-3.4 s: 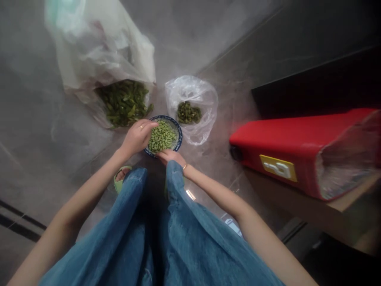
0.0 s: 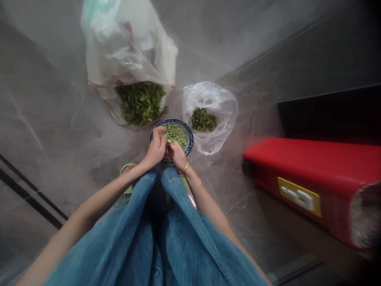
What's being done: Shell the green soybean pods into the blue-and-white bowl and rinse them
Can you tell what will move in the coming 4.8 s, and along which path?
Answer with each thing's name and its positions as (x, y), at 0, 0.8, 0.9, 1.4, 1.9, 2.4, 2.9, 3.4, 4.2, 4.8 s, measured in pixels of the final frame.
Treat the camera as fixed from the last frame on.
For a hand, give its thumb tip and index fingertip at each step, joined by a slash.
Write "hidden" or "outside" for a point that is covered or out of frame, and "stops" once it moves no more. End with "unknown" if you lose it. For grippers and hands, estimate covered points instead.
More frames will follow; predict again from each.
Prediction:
left hand: (164, 136)/(165, 131) (167, 146)/(169, 139) (167, 148)/(170, 142) (164, 145)/(168, 137) (167, 148)/(173, 141) (140, 116)/(135, 104) (133, 110)/(124, 99) (151, 129)/(155, 123) (173, 148)/(180, 141) (193, 123)/(197, 124)
right hand: (168, 140)/(168, 146) (169, 145)/(168, 141) (170, 146)/(168, 142) (168, 146)/(172, 142) (172, 146)/(174, 145) (175, 139)/(173, 137) (172, 133)/(169, 132) (175, 139)/(175, 139) (181, 103)/(184, 106) (198, 122)/(199, 118)

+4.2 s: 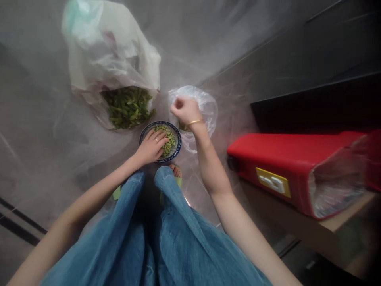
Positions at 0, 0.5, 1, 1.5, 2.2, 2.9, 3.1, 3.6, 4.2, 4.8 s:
green soybean pod: hidden hidden hidden hidden hidden hidden (180, 113) (167, 130) (163, 137) (164, 136)
left hand: (162, 149)/(169, 142) (180, 124)/(183, 125) (171, 113)/(180, 106) unknown
right hand: (167, 106)/(170, 109) (184, 123)/(186, 120) (181, 120)/(181, 115) (187, 112)/(187, 109) (190, 113)/(189, 113) (179, 110)/(181, 110) (180, 113)/(181, 117) (170, 131)/(167, 136) (167, 132)/(165, 145) (169, 133)/(167, 147)

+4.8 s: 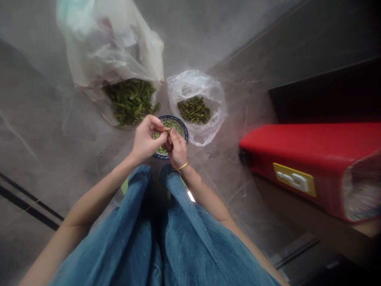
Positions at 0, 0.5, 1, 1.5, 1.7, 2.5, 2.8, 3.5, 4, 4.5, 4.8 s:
green soybean pod: (168, 131) (169, 130) (169, 133) (164, 133) (162, 130) (161, 130) (155, 122) (160, 132) (165, 133) hidden hidden
left hand: (167, 134)/(160, 127) (166, 132)/(164, 120) (165, 135)/(167, 131) (163, 130)/(153, 125) (158, 122)/(149, 121) (158, 125)/(151, 124) (148, 117)/(143, 117) (156, 135)/(159, 133) (160, 140)/(165, 134) (134, 105)/(134, 91) (154, 115)/(160, 111)
right hand: (174, 128)/(172, 144) (172, 121)/(174, 143) (175, 123)/(172, 143) (168, 131)/(166, 146) (162, 128)/(164, 140) (163, 132)/(159, 136) (164, 130)/(157, 128) (180, 125)/(178, 127) (176, 127)/(175, 128) (196, 119)/(194, 113) (191, 120)/(189, 111)

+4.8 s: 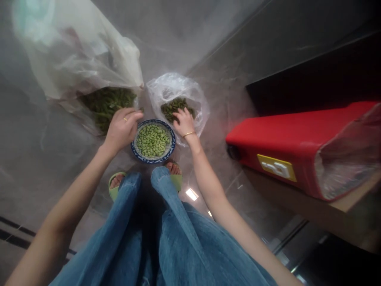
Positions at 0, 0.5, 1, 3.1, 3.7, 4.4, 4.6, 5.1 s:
green soybean pod: hidden hidden hidden (183, 124) (185, 120) (163, 133) (164, 130) hidden
left hand: (136, 122)/(142, 116) (173, 115)/(176, 116) (172, 118)/(171, 122) (184, 123)/(177, 116) (184, 109)/(190, 103) (155, 132)/(159, 129) (156, 129)/(159, 125) (170, 109)/(174, 106)
right hand: (177, 121)/(174, 114) (182, 127)/(180, 121) (187, 124)/(187, 122) unknown

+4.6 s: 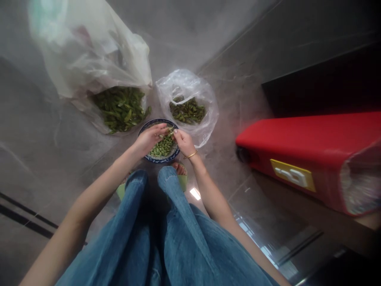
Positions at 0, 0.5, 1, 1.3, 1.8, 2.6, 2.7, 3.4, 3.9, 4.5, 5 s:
green soybean pod: hidden hidden (196, 119) (192, 122) (188, 123) (182, 125) (182, 125) (176, 127) (166, 133) hidden hidden
left hand: (163, 129)/(167, 125) (178, 109)/(182, 105) (180, 111)/(185, 106) (185, 124)/(194, 119) (182, 125)/(190, 117) (180, 123)/(182, 119) (180, 124)/(181, 118) (172, 129)/(171, 124) (162, 136)/(163, 135) (140, 106)/(142, 101) (161, 121)/(168, 118)
right hand: (175, 129)/(174, 140) (190, 123)/(190, 119) (195, 120)/(196, 120) (191, 123)/(192, 124) (187, 117)/(183, 128) (186, 122)/(181, 132) (186, 122)/(181, 131) (181, 123)/(177, 135) (167, 136)/(166, 139) (189, 120)/(185, 119) (187, 115)/(186, 118)

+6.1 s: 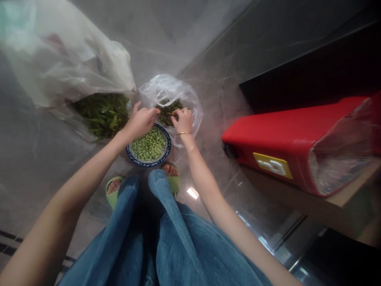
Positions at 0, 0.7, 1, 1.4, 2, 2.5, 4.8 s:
left hand: (154, 118)/(160, 115) (163, 127)/(169, 119) (160, 127)/(163, 110) (163, 127)/(159, 110) (160, 128)/(159, 110) (159, 125)/(153, 117) (124, 122)/(129, 118)
right hand: (172, 115)/(172, 115) (168, 118)/(161, 122) (167, 120)/(160, 116) (165, 120)/(165, 118) (165, 121)/(155, 132) (163, 122)/(153, 129) unknown

